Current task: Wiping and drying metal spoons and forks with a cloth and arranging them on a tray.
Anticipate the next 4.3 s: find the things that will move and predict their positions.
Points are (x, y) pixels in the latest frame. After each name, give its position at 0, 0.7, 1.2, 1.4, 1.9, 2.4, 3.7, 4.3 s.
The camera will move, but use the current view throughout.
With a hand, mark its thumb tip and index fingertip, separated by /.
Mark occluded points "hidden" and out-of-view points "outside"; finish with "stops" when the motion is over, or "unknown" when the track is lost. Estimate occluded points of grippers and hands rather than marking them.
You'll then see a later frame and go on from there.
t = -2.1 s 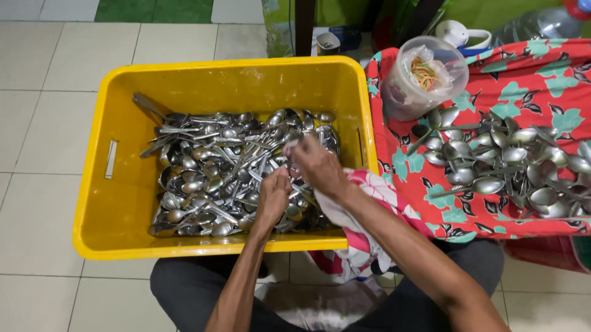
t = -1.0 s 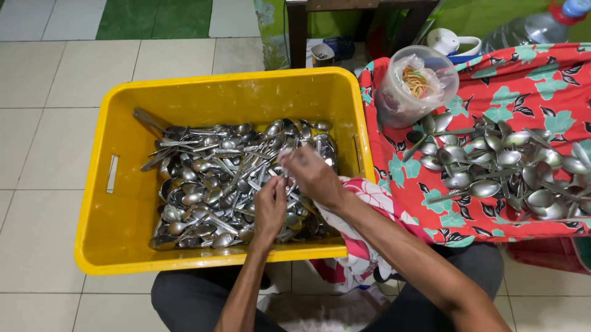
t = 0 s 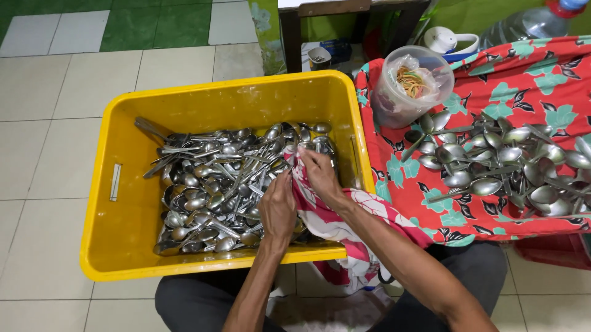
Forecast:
pink and white patterned cloth: (346, 226) (361, 234) (352, 233) (351, 235) (355, 234) (359, 232) (359, 241) (329, 216)
metal spoon: (290, 168) (290, 170) (287, 164) (297, 165) (275, 159) (266, 150) (436, 110) (423, 140)
left hand: (288, 181)/(291, 175) (283, 182)/(297, 181) (289, 181)/(301, 187) (295, 181)/(307, 190) (273, 156)/(271, 149) (237, 148)/(255, 145) (313, 108)/(295, 69) (294, 199)/(307, 191)
right hand: (306, 158)/(297, 164) (300, 152)/(298, 146) (310, 153)/(300, 164) (319, 145)/(308, 150) (283, 170)/(287, 187) (295, 148)/(287, 142) (278, 217)/(273, 209) (335, 163)/(327, 169)

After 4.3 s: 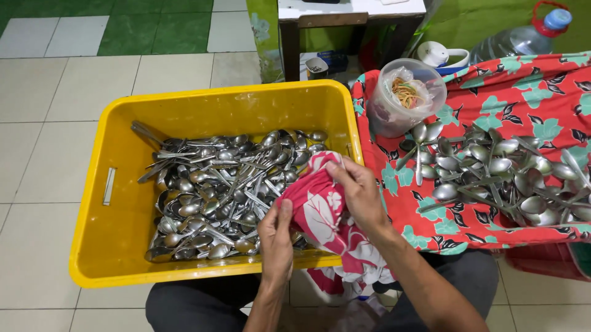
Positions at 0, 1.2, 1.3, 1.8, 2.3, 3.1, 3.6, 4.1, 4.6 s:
pink and white patterned cloth: (325, 219) (355, 234) (355, 233) (394, 186) (356, 211) (356, 214) (353, 214) (343, 228) (342, 221)
metal spoon: hidden hidden hidden hidden hidden hidden (269, 183) (261, 168) (265, 160)
left hand: (290, 203)/(303, 194) (331, 229)/(333, 214) (352, 234)/(344, 235) (383, 256)/(374, 228) (283, 179)/(283, 177) (294, 185)/(292, 183) (262, 197)/(261, 194) (256, 186)/(254, 189) (260, 182)/(264, 187)
right hand: (331, 167)/(323, 174) (347, 205)/(341, 180) (347, 207)/(341, 181) (387, 167)/(379, 159) (363, 128)/(355, 144) (351, 131)/(348, 150) (352, 132)/(344, 131) (310, 142)/(308, 141) (317, 128)/(313, 125)

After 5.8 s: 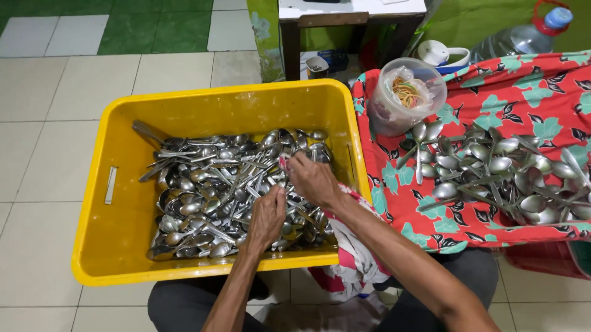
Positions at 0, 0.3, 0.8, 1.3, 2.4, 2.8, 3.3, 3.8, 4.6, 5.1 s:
pink and white patterned cloth: (353, 244) (353, 243) (351, 242) (351, 244) (351, 242) (351, 241) (355, 242) (345, 223) (354, 244) (348, 237)
metal spoon: (286, 177) (287, 172) (289, 173) (289, 176) (281, 173) (284, 170) (281, 176) (298, 181) (292, 170) (267, 152)
left hand: (282, 189)/(284, 201) (281, 188)/(283, 199) (282, 190)/(285, 200) (285, 192)/(287, 195) (274, 187)/(279, 199) (274, 188)/(281, 200) (275, 191)/(277, 193) (281, 189)/(281, 193) (284, 189)/(290, 195) (273, 180)/(282, 182)
right hand: (296, 165)/(294, 163) (295, 169)/(292, 166) (311, 151)/(308, 148) (299, 157)/(293, 156) (295, 157)/(291, 156) (306, 151)/(302, 151) (294, 157)/(290, 158) (313, 143)/(308, 146) (304, 151)/(305, 150) (307, 155)/(306, 153)

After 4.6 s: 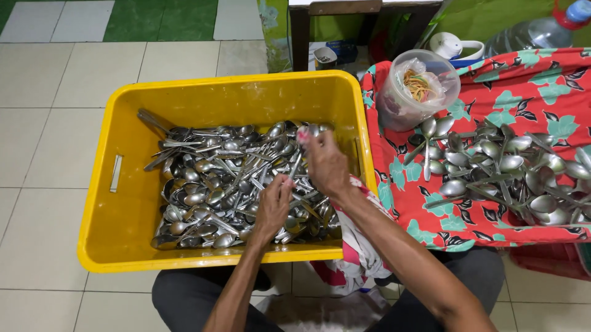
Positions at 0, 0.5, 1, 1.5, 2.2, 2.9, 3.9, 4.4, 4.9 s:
pink and white patterned cloth: (357, 240) (352, 233) (343, 221) (336, 212) (337, 211) (336, 217) (346, 219) (342, 229) (339, 229)
metal spoon: (296, 164) (273, 145) (292, 137) (295, 137) (298, 139) (306, 139) (334, 168) (288, 145) (261, 143)
left hand: (288, 183)/(294, 189) (278, 174)/(287, 176) (292, 172)/(300, 175) (289, 172)/(298, 177) (293, 173)/(301, 180) (303, 175)/(306, 184) (341, 191)/(337, 192) (290, 146)/(290, 147) (260, 139)/(280, 137)
right hand: (310, 145)/(310, 144) (313, 149)/(312, 148) (313, 143)/(319, 151) (322, 142)/(320, 154) (312, 140)/(307, 145) (310, 154)/(307, 145) (340, 136)/(333, 133) (300, 158)/(299, 166) (295, 170)/(292, 182)

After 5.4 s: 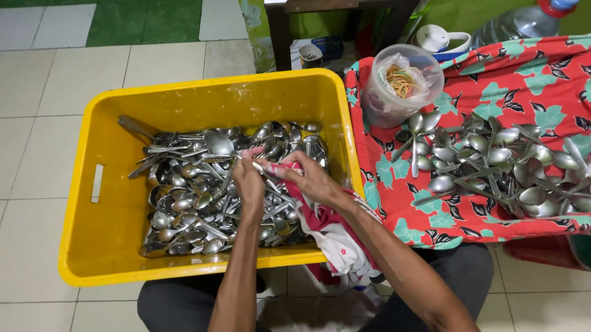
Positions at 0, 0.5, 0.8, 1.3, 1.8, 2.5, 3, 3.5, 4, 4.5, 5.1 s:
pink and white patterned cloth: (334, 229) (347, 234) (347, 235) (349, 237) (341, 221) (351, 238) (338, 234) (342, 233) (334, 207) (335, 204) (339, 210)
metal spoon: (238, 153) (279, 156) (282, 164) (283, 154) (291, 151) (266, 169) (239, 177) (342, 170) (480, 161) stops
left hand: (244, 154)/(262, 151) (275, 174)/(289, 181) (280, 178)/(292, 189) (277, 176)/(287, 172) (286, 178)/(285, 163) (253, 165)/(268, 162) (217, 156)/(231, 150) (318, 124)/(313, 98) (263, 174)/(267, 171) (263, 173)/(262, 174) (263, 180)/(259, 183)
right hand: (287, 170)/(283, 169) (287, 162)/(284, 160) (287, 155)/(290, 156) (284, 158)/(279, 155) (290, 152)/(298, 144) (275, 182)/(270, 180) (268, 201)/(274, 208) (286, 195)/(286, 190) (319, 139)/(318, 133) (320, 139)/(317, 133) (321, 134)/(319, 135)

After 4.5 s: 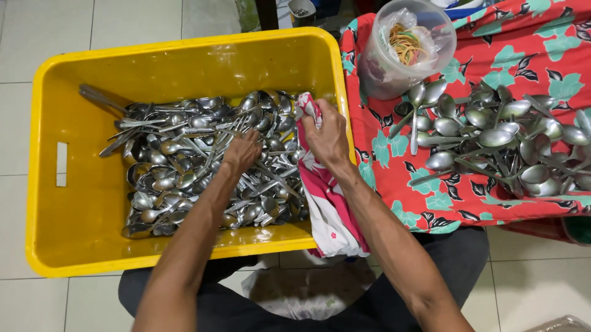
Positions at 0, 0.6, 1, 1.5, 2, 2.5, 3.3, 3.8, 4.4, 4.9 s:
pink and white patterned cloth: (327, 189) (332, 195) (329, 195) (339, 206) (337, 207) (335, 201) (340, 222) (336, 221) (340, 219) (340, 224)
metal spoon: hidden (259, 131) (251, 119) (267, 132) (272, 135) (282, 130) (281, 122) (269, 138) (268, 142) (277, 123)
left hand: (250, 148)/(249, 149) (248, 161)/(244, 163) (245, 156)/(252, 155) (255, 154)/(263, 165) (255, 154)/(264, 166) (261, 162)/(271, 168) (252, 159)/(266, 168) (249, 157)/(262, 164) stops
right hand: (310, 116)/(307, 109) (312, 110)/(309, 111) (304, 113)/(305, 105) (276, 120)/(278, 120) (288, 109)/(289, 110) (305, 106)/(303, 99) (271, 137)/(271, 136) (276, 123)/(276, 122) (280, 133)/(272, 132) (270, 137)/(259, 130)

